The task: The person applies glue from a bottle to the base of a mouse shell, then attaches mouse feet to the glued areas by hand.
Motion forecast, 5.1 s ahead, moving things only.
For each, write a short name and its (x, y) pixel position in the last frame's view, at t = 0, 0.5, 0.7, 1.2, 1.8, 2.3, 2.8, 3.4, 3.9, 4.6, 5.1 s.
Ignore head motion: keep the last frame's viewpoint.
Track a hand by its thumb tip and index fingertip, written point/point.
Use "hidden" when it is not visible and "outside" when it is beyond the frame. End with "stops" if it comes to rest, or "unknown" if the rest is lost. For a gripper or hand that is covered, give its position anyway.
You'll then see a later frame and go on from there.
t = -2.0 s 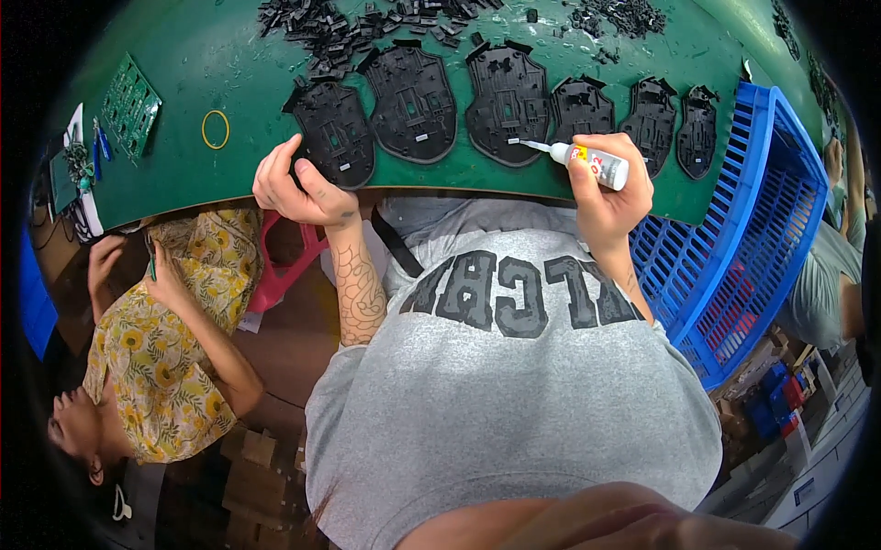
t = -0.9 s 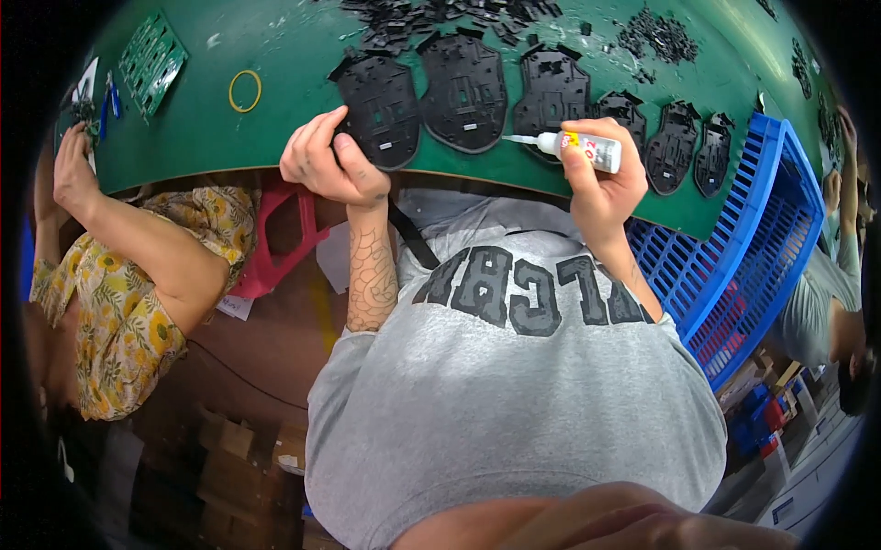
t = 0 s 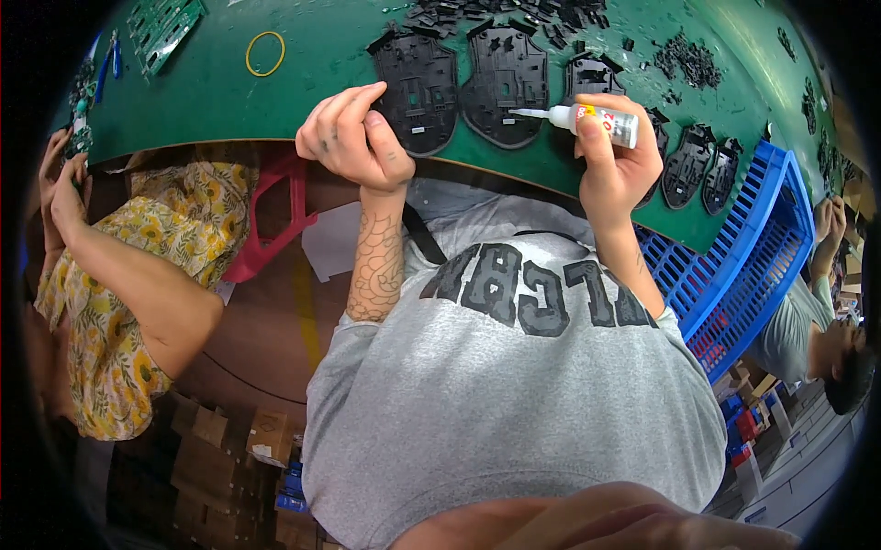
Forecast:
white glue bottle: (595, 122) (506, 124) (501, 126) (698, 126) (737, 298) (730, 295) (735, 302) (736, 302) (736, 302) (741, 302) (743, 306)
black mouse base shell: (417, 91) (417, 91) (417, 91) (417, 91) (699, 41) (785, 70) (839, 146) stops
black mouse base shell: (657, 135) (657, 135) (657, 135) (657, 135) (657, 135) (657, 135) (657, 135) (657, 135) (657, 135) (657, 135) (643, 168)
black mouse base shell: (688, 165) (688, 165) (688, 165) (688, 165) (688, 165) (688, 165) (688, 165) (688, 165) (688, 165) outside hidden
black mouse base shell: (721, 176) (721, 176) (721, 176) (721, 176) (721, 176) (721, 176) (731, 198) (776, 56) (823, 105) stops
left hand: (379, 111)/(380, 85) (392, 110)/(394, 82) (394, 112)/(397, 84) (409, 68)/(386, 23) outside (776, 52)/(750, 18) (712, 168)/(721, 133) (751, 23)/outside (721, 133)/(719, 102) unknown
right hand: (570, 115)/(577, 102) (474, 127)/(489, 103) (469, 128)/(483, 104) (722, 144)/(700, 104) (739, 308)/(743, 289) (733, 307)/(734, 287) (737, 313)/(740, 291) unknown

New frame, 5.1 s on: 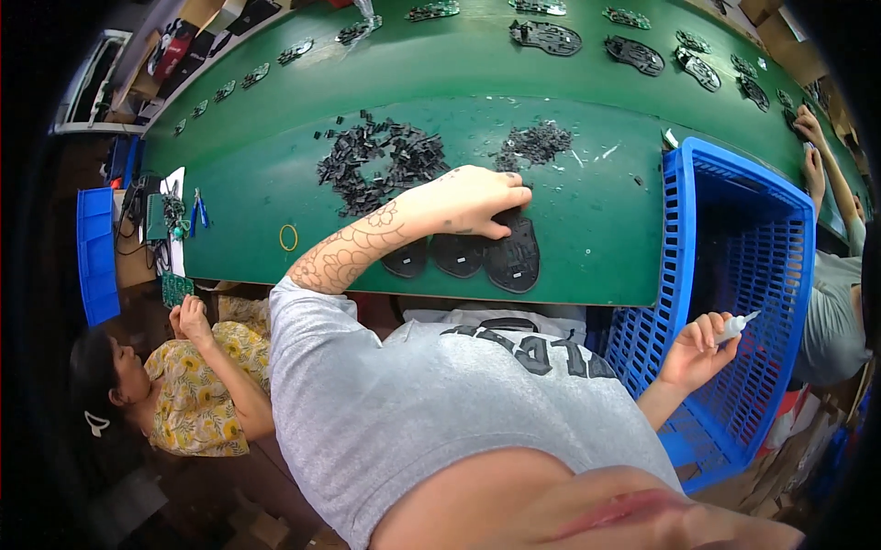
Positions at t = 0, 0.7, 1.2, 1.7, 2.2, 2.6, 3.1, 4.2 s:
white glue bottle: (731, 327) (730, 324) (731, 320) (730, 319) (736, 316) (682, 263) (613, 115) (596, 115)
black mouse base shell: (405, 256) (405, 256) (405, 256) (405, 256) (374, 176) (324, 73) stops
black mouse base shell: (457, 252) (457, 252) (433, 137) (394, 55) stops
black mouse base shell: (511, 253) (472, 40) stops
left hand: (505, 228)/(515, 199) (454, 92)/(446, 69) (410, 118)/(406, 97) (372, 97)/(362, 81) (360, 149)/(357, 139) (306, 72)/(301, 74) (288, 113)/(285, 104) (287, 112)/(286, 113)
right hand: (737, 339)/(728, 314) (739, 334)/(730, 310) (739, 331)/(731, 306) (740, 327)/(731, 304) (743, 327)/(737, 304) (672, 271)/(691, 242) (601, 121)/(612, 107) (627, 277)/(644, 264)

